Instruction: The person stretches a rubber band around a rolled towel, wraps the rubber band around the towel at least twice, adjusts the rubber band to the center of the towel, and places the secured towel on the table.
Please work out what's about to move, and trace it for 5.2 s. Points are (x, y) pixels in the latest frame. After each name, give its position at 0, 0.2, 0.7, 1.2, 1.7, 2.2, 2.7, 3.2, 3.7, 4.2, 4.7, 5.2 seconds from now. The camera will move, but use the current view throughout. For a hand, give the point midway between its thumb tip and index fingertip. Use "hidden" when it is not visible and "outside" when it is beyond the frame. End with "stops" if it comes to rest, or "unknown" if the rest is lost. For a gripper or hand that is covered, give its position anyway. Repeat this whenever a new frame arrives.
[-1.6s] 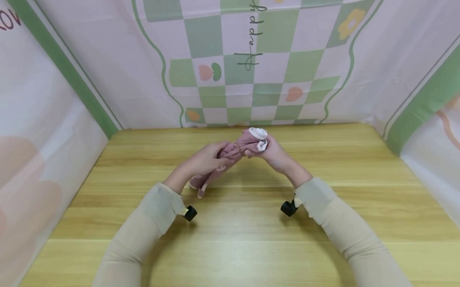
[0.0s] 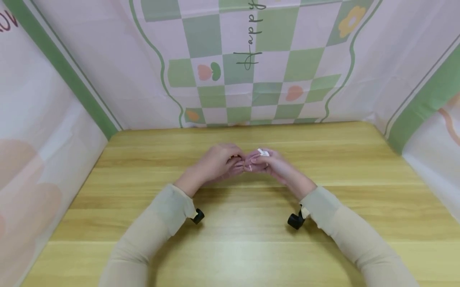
thin rubber band: (244, 163) (244, 163) (245, 160) (245, 161) (245, 158) (243, 161) (242, 162) (241, 162) (238, 163) (242, 160) (242, 154) (244, 154)
left hand: (253, 159) (253, 160) (255, 160) (252, 165) (254, 158) (251, 162) (248, 162) (247, 162) (245, 164) (249, 160) (247, 157) (244, 153)
right hand: (259, 158) (260, 158) (261, 154) (259, 156) (263, 151) (260, 152) (262, 151) (268, 151) (272, 149) (271, 145) (270, 140) (260, 150)

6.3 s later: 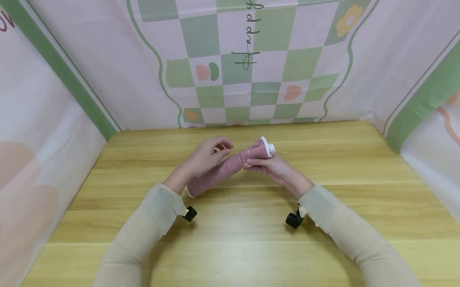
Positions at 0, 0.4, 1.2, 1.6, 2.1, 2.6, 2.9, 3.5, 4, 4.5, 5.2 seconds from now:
rolled pink floral towel: (232, 165) (235, 165) (235, 168) (235, 169) (235, 168) (235, 167) (236, 167) (234, 160) (232, 155) (232, 160) (231, 162)
thin rubber band: (240, 160) (242, 159) (241, 161) (238, 164) (233, 169) (233, 168) (237, 166) (238, 157) (237, 152) (237, 157) (236, 160)
left hand: (242, 151) (247, 158) (249, 163) (244, 167) (238, 170) (238, 171) (242, 167) (242, 163) (239, 157) (239, 162) (237, 161)
right hand: (256, 156) (258, 154) (256, 154) (258, 152) (259, 153) (260, 153) (261, 151) (262, 147) (259, 148) (253, 150) (254, 155)

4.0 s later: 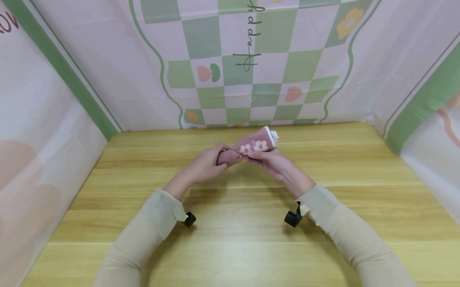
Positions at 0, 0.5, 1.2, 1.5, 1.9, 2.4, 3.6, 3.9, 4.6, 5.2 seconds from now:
rolled pink floral towel: (233, 155) (232, 161) (232, 163) (232, 165) (233, 167) (232, 168) (236, 167) (237, 166) (235, 161) (235, 154)
thin rubber band: (238, 153) (238, 158) (237, 161) (237, 161) (238, 163) (237, 163) (233, 165) (236, 164) (237, 159) (237, 156)
left hand: (240, 158) (239, 163) (238, 162) (244, 157) (245, 160) (245, 161) (238, 168) (241, 165) (244, 165) (235, 162)
right hand: (259, 149) (253, 151) (254, 156) (255, 157) (255, 158) (253, 156) (259, 154) (259, 154) (261, 148) (258, 148)

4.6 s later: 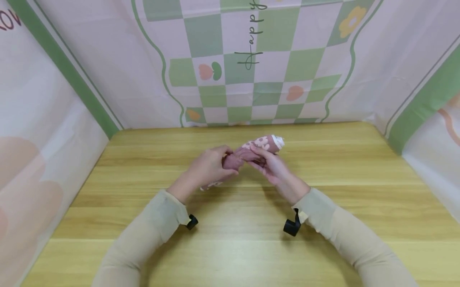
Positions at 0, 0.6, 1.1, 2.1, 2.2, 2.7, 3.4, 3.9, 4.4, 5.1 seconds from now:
left hand: (245, 163) (236, 160) (237, 158) (243, 152) (245, 151) (249, 152) (247, 163) (239, 164) stops
right hand: (262, 147) (259, 146) (255, 153) (258, 151) (257, 151) (258, 148) (256, 153) (256, 155) (258, 152) (263, 144)

